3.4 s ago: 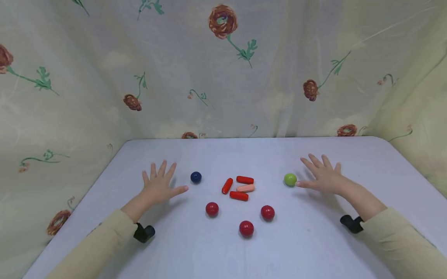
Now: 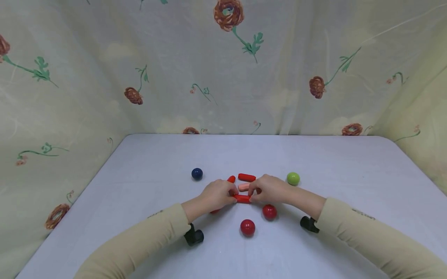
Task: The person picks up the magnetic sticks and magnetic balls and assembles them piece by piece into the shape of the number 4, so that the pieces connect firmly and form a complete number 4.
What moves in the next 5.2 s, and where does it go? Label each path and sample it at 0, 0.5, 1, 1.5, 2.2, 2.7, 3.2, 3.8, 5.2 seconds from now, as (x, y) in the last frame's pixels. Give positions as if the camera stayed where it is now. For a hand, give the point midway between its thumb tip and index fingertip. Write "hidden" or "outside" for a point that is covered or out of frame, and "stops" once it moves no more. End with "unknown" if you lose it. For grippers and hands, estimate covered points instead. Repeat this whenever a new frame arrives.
red magnetic ball: (270, 212) (269, 213) (274, 222) (273, 218) (266, 204) (262, 201) stops
left hand: (241, 195) (241, 196) (241, 196) (242, 196) (241, 196) (241, 195) (244, 197) (244, 197) (218, 203)
right hand: (253, 196) (263, 202) (272, 213) (273, 214) (266, 200) (264, 197) stops

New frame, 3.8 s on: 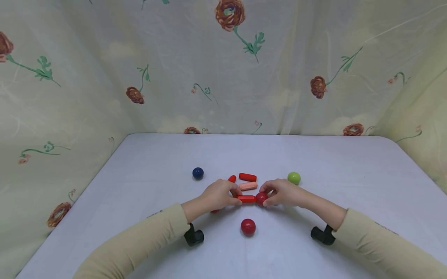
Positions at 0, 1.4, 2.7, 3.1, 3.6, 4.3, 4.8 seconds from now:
red magnetic stick: (246, 199) (245, 200) (245, 199) (245, 199) (244, 201) (239, 205) (238, 209)
red magnetic ball: (262, 199) (262, 200) (262, 199) (261, 199) (260, 198) (252, 197) (248, 199)
red magnetic ball: (214, 212) (213, 209) (228, 198) (229, 198) (228, 202) (225, 214) (226, 222)
left hand: (245, 197) (219, 203) (234, 195) (235, 193) (234, 199) (231, 210) (231, 217)
right hand: (263, 195) (263, 195) (263, 195) (263, 195) (262, 194) (253, 192) (259, 183)

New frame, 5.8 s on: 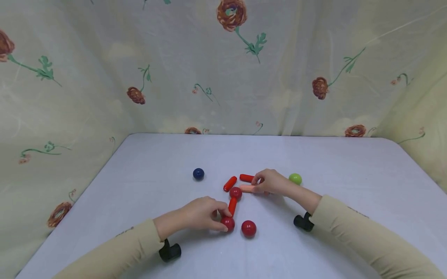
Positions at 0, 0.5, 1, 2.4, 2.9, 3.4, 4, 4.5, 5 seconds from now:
pink magnetic stick: (249, 188) (251, 189) (256, 194) (250, 217) stops
red magnetic ball: (228, 224) (230, 221) (231, 220) (233, 218) stops
left hand: (233, 219) (235, 217) (236, 215) (238, 214) stops
right hand: (256, 185) (258, 187) (263, 191) (258, 213) (259, 215) (259, 215) (259, 214) (261, 207) (284, 173)

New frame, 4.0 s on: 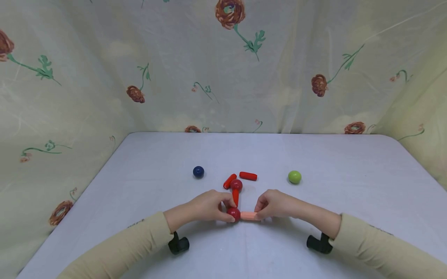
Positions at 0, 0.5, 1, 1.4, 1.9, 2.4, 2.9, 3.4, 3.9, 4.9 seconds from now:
green magnetic ball: (295, 177) (295, 177) (295, 177) (295, 177) (293, 178) (290, 181) (282, 192) (274, 205) (270, 212) (269, 215)
right hand: (258, 212) (260, 204) (283, 171) (292, 171) (290, 173) (288, 177) (280, 188) (274, 200) (270, 207) (269, 209)

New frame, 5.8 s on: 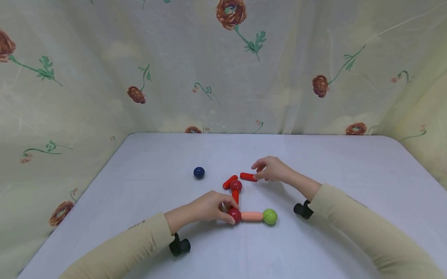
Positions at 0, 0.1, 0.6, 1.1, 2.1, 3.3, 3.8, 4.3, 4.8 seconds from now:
red magnetic stick: (249, 177) (248, 177) (249, 178) (254, 181) (267, 194) (268, 199) stops
right hand: (255, 171) (254, 171) (251, 173) (253, 177) (268, 187) (269, 194) (270, 194) (270, 195) (273, 207)

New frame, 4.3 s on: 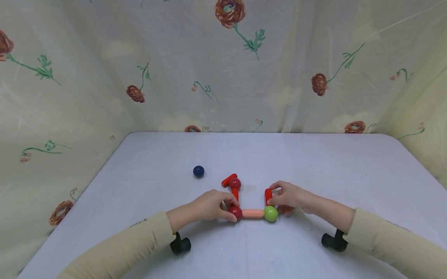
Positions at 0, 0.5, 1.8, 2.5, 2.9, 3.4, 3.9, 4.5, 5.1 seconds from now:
dark blue magnetic ball: (198, 171) (198, 171) (198, 171) (198, 171) (198, 171) (197, 170) (213, 162) (256, 168) (266, 176)
left hand: (242, 210) (242, 210) (231, 177) (230, 179) (224, 165) (207, 167) (221, 160) (261, 164) (271, 174)
right hand: (270, 194) (273, 206) stops

